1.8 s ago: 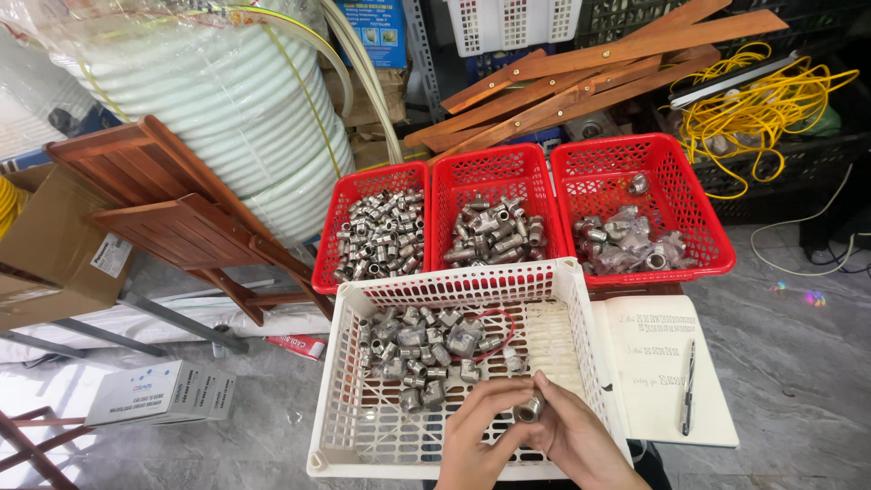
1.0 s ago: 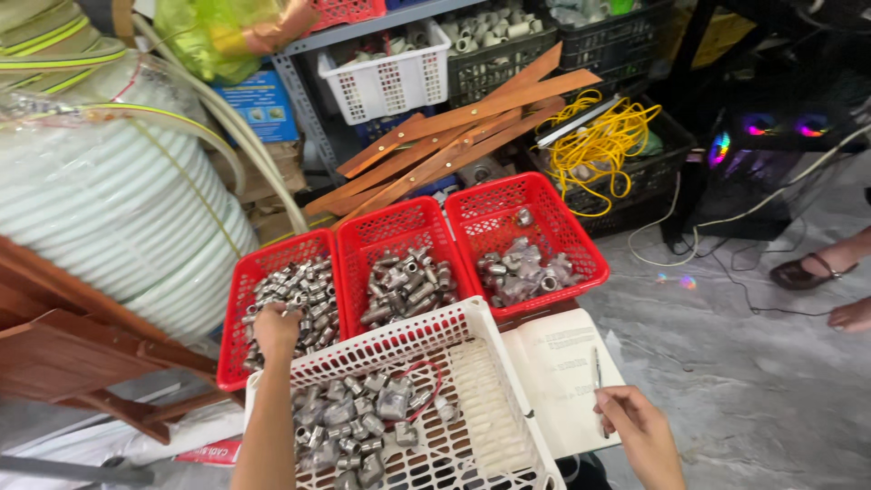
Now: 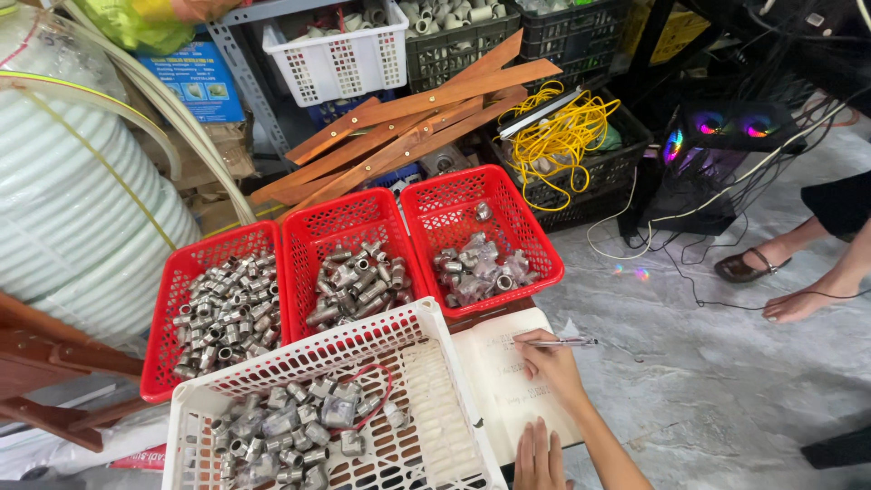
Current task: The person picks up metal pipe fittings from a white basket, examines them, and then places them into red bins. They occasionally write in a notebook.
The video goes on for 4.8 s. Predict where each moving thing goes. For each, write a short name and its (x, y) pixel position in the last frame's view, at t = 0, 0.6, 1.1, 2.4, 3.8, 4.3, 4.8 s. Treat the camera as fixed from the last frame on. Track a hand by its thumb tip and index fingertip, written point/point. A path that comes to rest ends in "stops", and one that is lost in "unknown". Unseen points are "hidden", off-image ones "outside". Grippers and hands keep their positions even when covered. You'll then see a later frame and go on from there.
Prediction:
black and silver pen: (558, 342) (551, 358) (553, 357) (556, 360) (501, 406) stops
steel pipe fitting: (395, 414) (395, 414) (395, 414) (395, 414) (395, 414) (368, 417) (333, 420)
left hand: (581, 486)/(558, 440) (546, 443)/(545, 428) stops
right hand: (520, 348)/(518, 345) (518, 356)/(534, 362) (521, 354)/(537, 361) (522, 359)/(539, 362) (403, 390)/(397, 374) (389, 428)/(371, 414) (332, 433)/(317, 421)

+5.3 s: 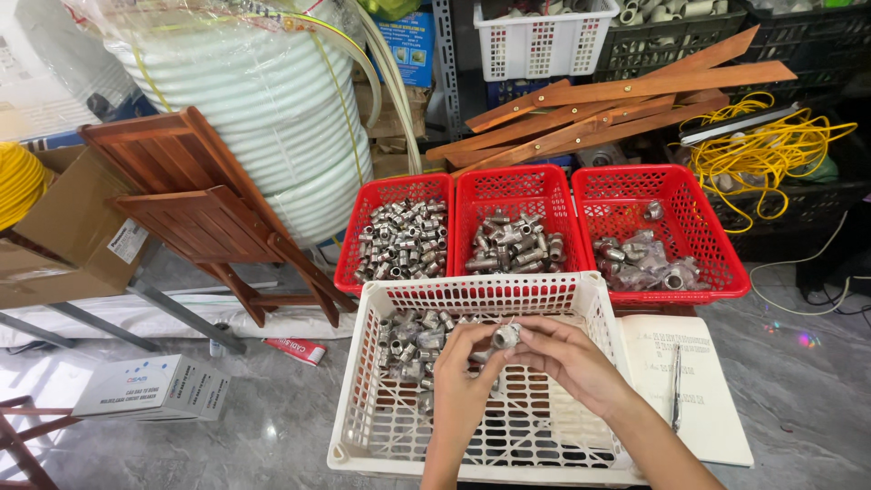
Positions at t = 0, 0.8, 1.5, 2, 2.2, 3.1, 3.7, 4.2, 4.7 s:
steel pipe fitting: (506, 336) (525, 354) (539, 356) (540, 370) (535, 369) (391, 235) hidden hidden hidden
steel pipe fitting: hidden hidden hidden hidden hidden hidden (504, 328) (533, 388) (543, 388)
left hand: (512, 354)/(504, 331) (538, 370)/(528, 345) (536, 376)/(531, 351) (549, 379)/(542, 358) (549, 379)/(539, 356) (401, 240)/(392, 234) (486, 340)/(481, 311) (551, 401)/(546, 379) (546, 404)/(535, 380)
right hand: (527, 337)/(510, 325) (543, 355)/(527, 339) (544, 371)/(543, 340) (550, 357)/(546, 357) (544, 360)/(539, 360) (518, 348)/(502, 336) (512, 344)/(497, 320) (541, 401)/(519, 369) (553, 406)/(546, 375)

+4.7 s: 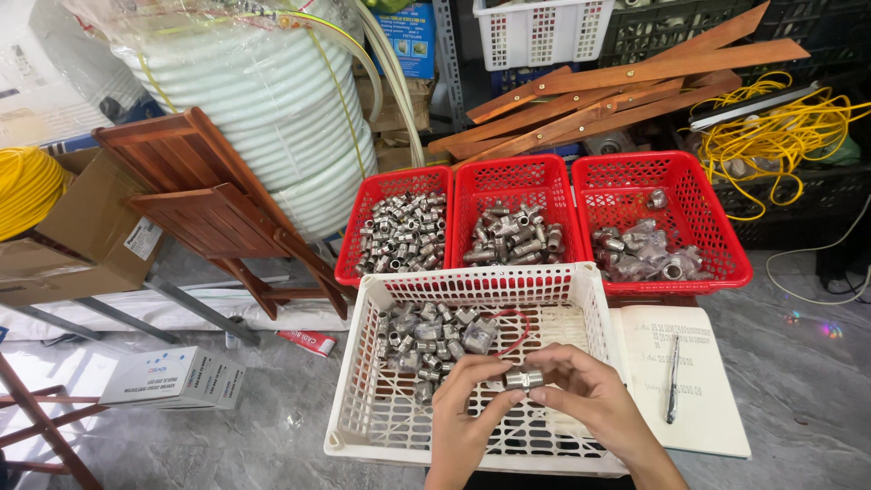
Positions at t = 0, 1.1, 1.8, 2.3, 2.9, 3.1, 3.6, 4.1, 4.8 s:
steel pipe fitting: (524, 378) (535, 376) (522, 381) (515, 383) (514, 379) (496, 366) (387, 230) hidden hidden
left hand: (523, 394)/(513, 371) (549, 404)/(531, 370) (524, 389)/(517, 362) (504, 377)/(523, 366) (503, 384)/(510, 374) (487, 368)/(493, 378) (392, 222)/(387, 232) (394, 253)/(394, 249) (492, 376)/(484, 345)
right hand: (536, 397)/(530, 366) (546, 363)/(540, 367) (533, 374)/(535, 384) (536, 389)/(534, 391) (534, 381)/(529, 386) (529, 376)/(524, 378) (472, 350)/(471, 347) (469, 348)/(446, 341) (493, 356)/(481, 351)

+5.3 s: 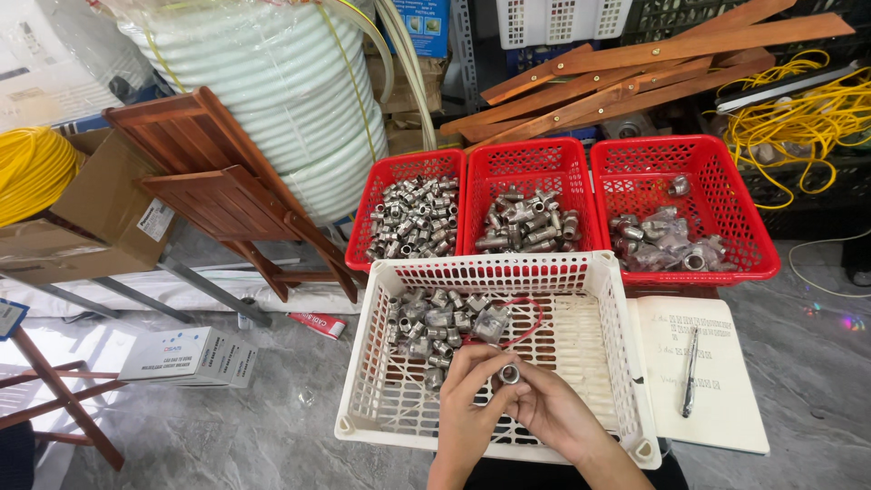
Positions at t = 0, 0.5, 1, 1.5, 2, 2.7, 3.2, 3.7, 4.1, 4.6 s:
steel pipe fitting: (509, 373) (516, 373) (516, 368) (518, 369) (539, 369) (530, 376) (523, 374) (504, 366) (427, 221) hidden
left hand: (525, 385)/(517, 359) (526, 388)/(521, 358) (512, 383)/(514, 355) (517, 383)/(521, 358) (540, 400)/(545, 380) (537, 390)/(531, 361) (515, 385)/(516, 357) (498, 377)/(505, 360) (423, 222)/(426, 223) (405, 265)/(409, 264)
right hand: (516, 362)/(501, 363) (529, 360)/(521, 370) (530, 391)/(522, 362) (527, 388)/(519, 361) (549, 361)/(530, 347) (535, 362)/(533, 363) (556, 379)/(547, 385) (539, 390)/(516, 374) (525, 395)/(503, 385) (467, 340)/(458, 337)

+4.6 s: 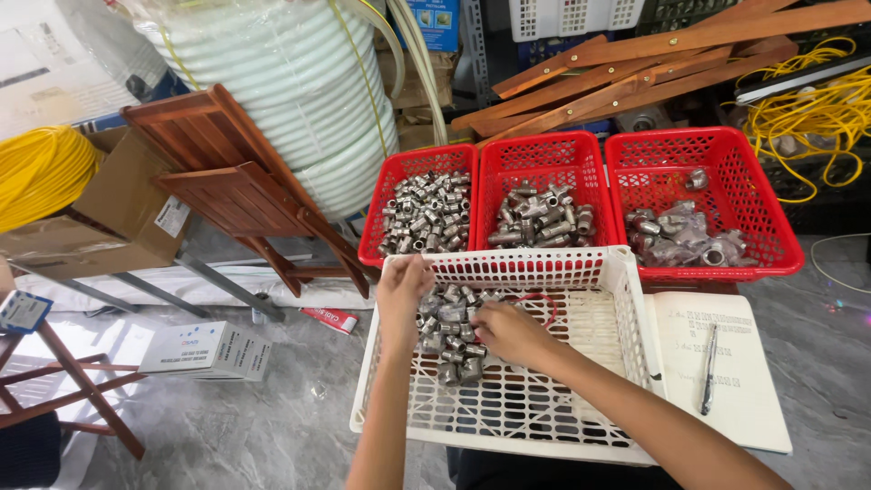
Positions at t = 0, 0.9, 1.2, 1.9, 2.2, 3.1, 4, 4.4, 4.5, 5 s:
steel pipe fitting: hidden (486, 342) (528, 368) (536, 384) (523, 379) (527, 376) (551, 389) (535, 381) (531, 378) (526, 381)
left hand: (419, 259)/(423, 258) (491, 367)/(475, 332) (539, 385)/(528, 356) (543, 392)/(542, 367) (514, 370)/(530, 358) (534, 391)/(522, 367) (571, 402)/(559, 375) (533, 388)/(530, 358) (529, 385)/(528, 356) (516, 383)/(527, 364)
right hand: (481, 334)/(472, 331) (500, 342)/(484, 331) (537, 371)/(520, 362) (550, 385)/(543, 391) (549, 388)/(541, 402) (556, 384)/(542, 371) (557, 374)/(541, 375) (551, 380)/(553, 396) (552, 383)/(554, 395) (544, 387)/(547, 394)

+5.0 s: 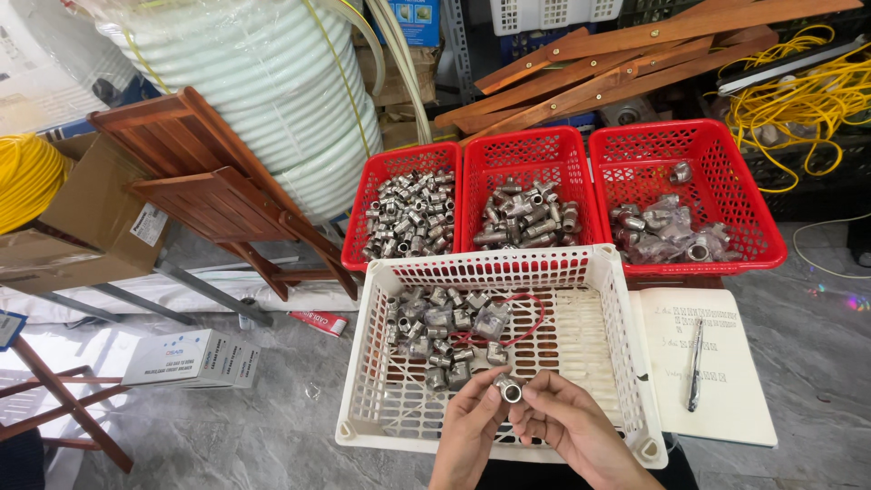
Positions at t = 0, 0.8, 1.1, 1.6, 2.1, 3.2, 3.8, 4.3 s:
steel pipe fitting: (509, 389) (400, 208) hidden hidden hidden hidden hidden hidden
steel pipe fitting: hidden hidden hidden (438, 328) (511, 358) (512, 382) (503, 380) (531, 383)
left hand: (499, 391)/(510, 370) (406, 203)/(400, 202) (404, 305)/(404, 294) (432, 383)/(426, 367) (515, 377)/(507, 356) (509, 390)/(508, 362) (490, 382)/(505, 370) (543, 401)/(523, 378)
right hand: (527, 395)/(531, 402) (530, 374)/(520, 379) (440, 343)/(438, 336) (435, 339)/(436, 328) (528, 355)/(512, 344) (547, 388)/(537, 390) (553, 400)/(518, 390) (555, 377)/(537, 368)

